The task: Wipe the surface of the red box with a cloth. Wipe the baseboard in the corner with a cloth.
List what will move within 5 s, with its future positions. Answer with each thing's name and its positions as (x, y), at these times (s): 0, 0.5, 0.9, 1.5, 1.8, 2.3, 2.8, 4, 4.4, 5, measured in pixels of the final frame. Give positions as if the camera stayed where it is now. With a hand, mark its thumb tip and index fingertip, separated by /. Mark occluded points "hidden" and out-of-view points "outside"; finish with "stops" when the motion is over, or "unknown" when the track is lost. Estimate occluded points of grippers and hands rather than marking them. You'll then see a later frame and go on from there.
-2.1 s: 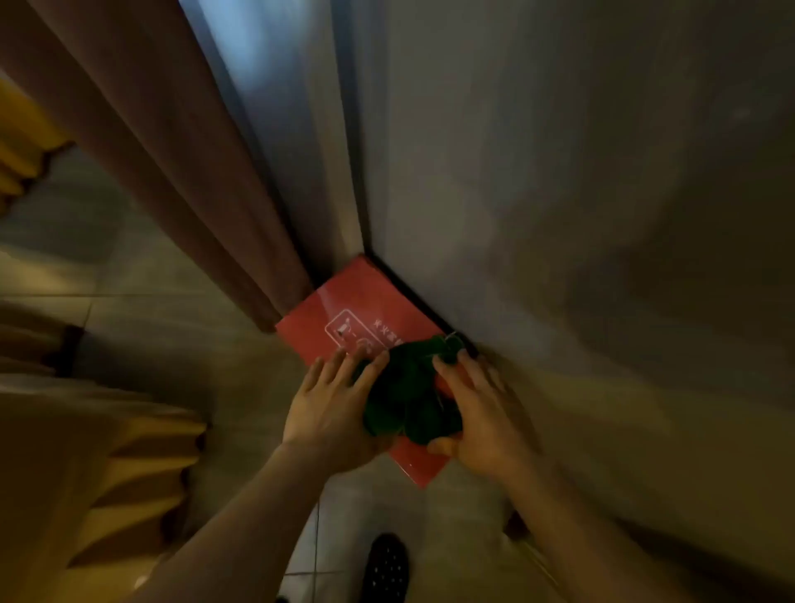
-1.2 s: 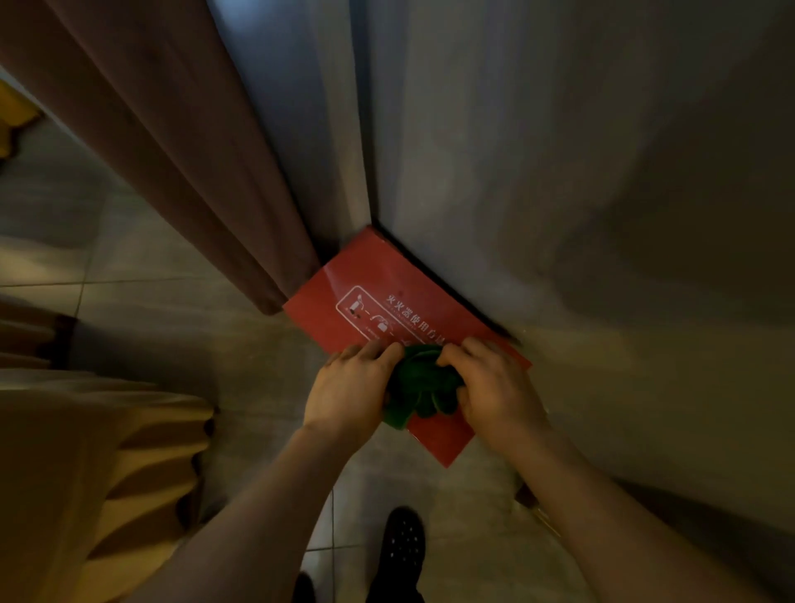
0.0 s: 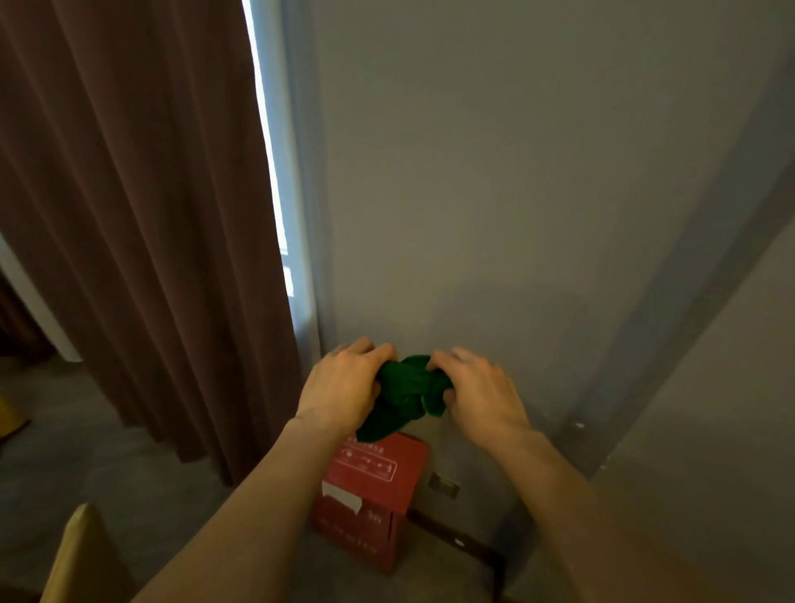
green cloth: (404, 393) (585, 435) (611, 446) (512, 454) (495, 505) (473, 589) (457, 590) (449, 576) (445, 576) (447, 570)
left hand: (375, 376)/(392, 361) (542, 408)/(562, 388) (572, 418)/(594, 404) (485, 440)/(499, 429) (471, 498)/(482, 485) (459, 582)/(466, 570) (444, 586)/(453, 578) (444, 582)/(448, 559) (446, 591)/(439, 545) (443, 596)/(434, 543)
right hand: (454, 392)/(432, 369) (652, 438)/(622, 404) (678, 454)/(650, 421) (544, 470)/(529, 444) (518, 518)/(508, 498) (488, 602)/(482, 584) (471, 599)/(465, 583) (453, 588)/(454, 563) (439, 597)/(451, 557) (447, 590)/(446, 560)

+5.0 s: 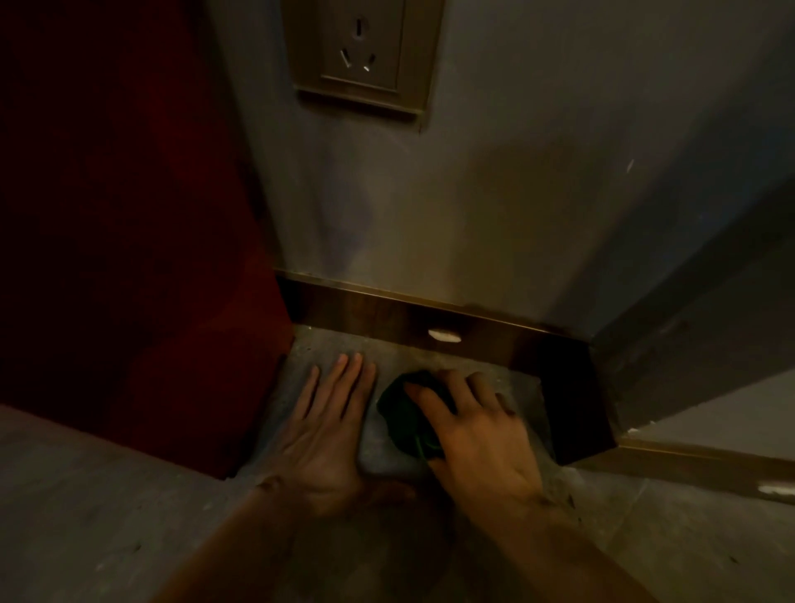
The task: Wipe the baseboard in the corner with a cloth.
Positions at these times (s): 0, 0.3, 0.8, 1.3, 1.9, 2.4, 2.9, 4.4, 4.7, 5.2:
green cloth: (416, 414) (426, 395) (420, 385) (398, 348) (464, 361) (515, 366) (526, 372) (459, 479) (483, 519) (579, 580)
left hand: (415, 491)/(369, 355) (424, 474)/(374, 358) (430, 469)/(377, 358) (424, 470)/(370, 364) (421, 471)/(377, 361) (420, 472)/(376, 360) (421, 471)/(377, 361) (448, 496)/(460, 427) (439, 500)/(465, 465) (521, 551)/(552, 517)
right hand: (424, 466)/(411, 390) (445, 448)/(432, 373) (442, 425)/(423, 359) (401, 366)/(390, 344) (436, 356)/(432, 345) (505, 383)/(492, 367) (520, 402)/(507, 376) (453, 502)/(467, 425) (479, 584)/(485, 460) outside/(600, 542)

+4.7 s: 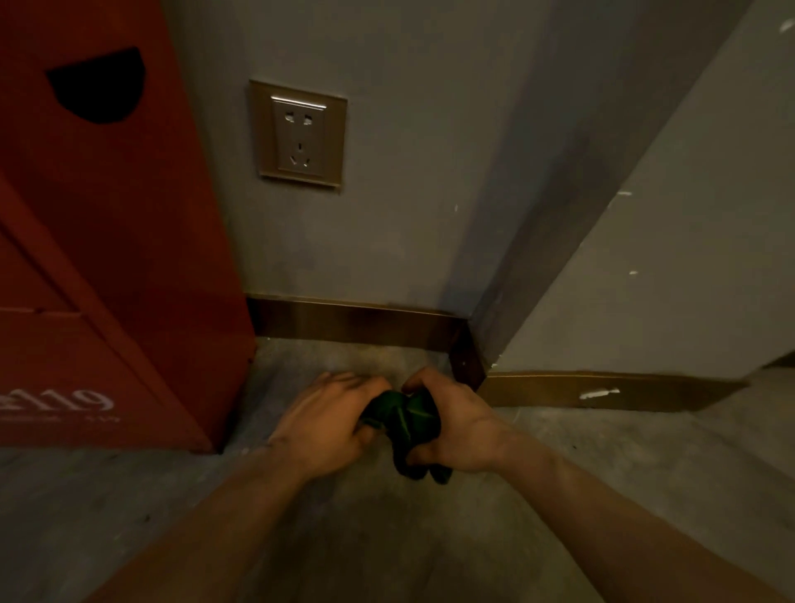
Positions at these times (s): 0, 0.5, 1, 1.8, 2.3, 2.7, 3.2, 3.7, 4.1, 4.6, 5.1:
green cloth: (406, 426) (463, 447) (513, 447) (658, 453) (636, 454) (625, 445) (585, 430) (568, 408) (587, 406) (609, 405) (633, 403)
left hand: (378, 425)/(392, 398) (432, 444)/(445, 415) (482, 437)/(491, 411) (649, 452)/(640, 426) (620, 469)/(622, 457) (643, 486)/(617, 446) (611, 489)/(542, 417) (604, 488)/(535, 420) (607, 489)/(539, 420) (611, 489)/(541, 416) (615, 491)/(547, 412)
right hand: (406, 461)/(403, 390) (477, 464)/(471, 421) (526, 460)/(519, 416) (667, 466)/(658, 415) (649, 427)/(649, 416) (617, 452)/(626, 400) (602, 486)/(585, 424) (581, 420)/(566, 414) (607, 435)/(591, 408) (632, 434)/(616, 407) (649, 443)/(640, 404)

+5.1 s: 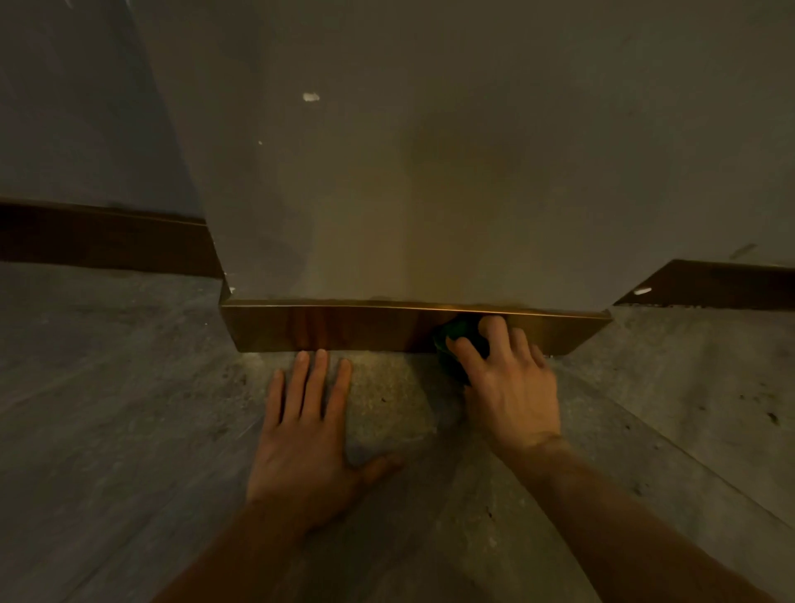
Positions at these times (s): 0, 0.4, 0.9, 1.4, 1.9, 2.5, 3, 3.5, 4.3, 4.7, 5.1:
green cloth: (463, 343) (480, 345) (523, 354) (523, 378) (538, 400) (518, 507) (471, 520) (639, 445) (776, 373) outside outside
left hand: (402, 456)/(346, 356) (401, 454)/(346, 357) (399, 455)/(344, 358) (405, 458)/(349, 356) (445, 473)/(401, 354) (510, 595)/(514, 404) (451, 489)/(488, 426) (604, 413)/(657, 350) (736, 355)/(761, 291) outside (794, 350)/outside
right hand: (477, 394)/(468, 345) (488, 388)/(485, 346) (511, 397)/(524, 354) (509, 412)/(524, 368) (521, 438)/(540, 383) (519, 484)/(532, 448) (506, 504)/(511, 508) (704, 447)/(725, 432) (794, 350)/outside outside outside

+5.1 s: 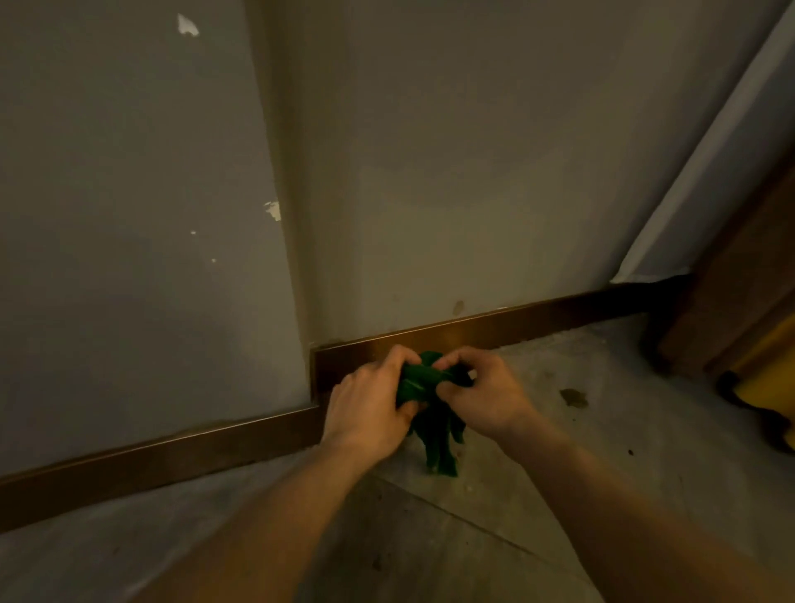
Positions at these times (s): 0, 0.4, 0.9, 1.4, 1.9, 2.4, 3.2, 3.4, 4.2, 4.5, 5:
green cloth: (431, 403) (426, 383) (416, 395) (419, 378) (392, 373) (390, 367) (449, 360) (459, 360) (448, 367) (471, 361) (481, 397)
left hand: (420, 401)/(421, 361) (417, 394)/(417, 353) (421, 414)/(373, 349) (428, 432)/(383, 371) (424, 432)/(375, 383) (425, 434)/(374, 385) (424, 432)/(376, 381) (424, 433)/(376, 381) (422, 430)/(373, 377) (420, 436)/(375, 377) (477, 445)/(437, 362)
right hand: (440, 384)/(434, 372) (397, 390)/(424, 361) (414, 399)/(414, 371) (427, 401)/(417, 369) (415, 410)/(396, 381) (398, 377)/(396, 374) (463, 374)/(453, 358) (461, 368)/(463, 349) (440, 385)/(445, 358) (462, 382)/(468, 353) (479, 362)/(488, 338)

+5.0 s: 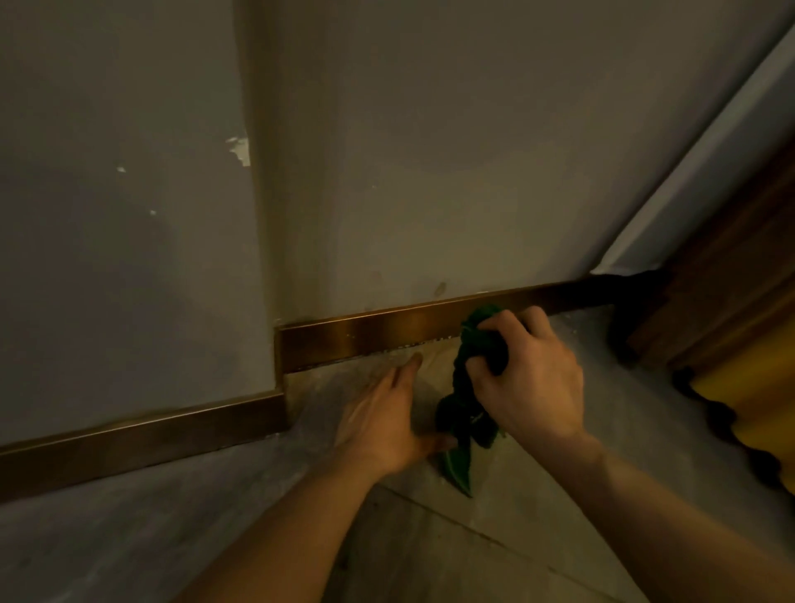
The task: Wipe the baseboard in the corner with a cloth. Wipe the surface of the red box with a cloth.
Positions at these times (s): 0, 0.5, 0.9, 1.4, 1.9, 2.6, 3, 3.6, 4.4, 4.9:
green cloth: (472, 392) (477, 366) (448, 375) (494, 335) hidden hidden hidden hidden hidden hidden
left hand: (460, 441)/(419, 348) (421, 367)/(431, 345) (395, 333)/(416, 329) (409, 296)/(427, 280) unknown
right hand: (472, 354)/(484, 327) (506, 325)/(519, 298) (484, 357)/(500, 333) (542, 356)/(552, 313) unknown

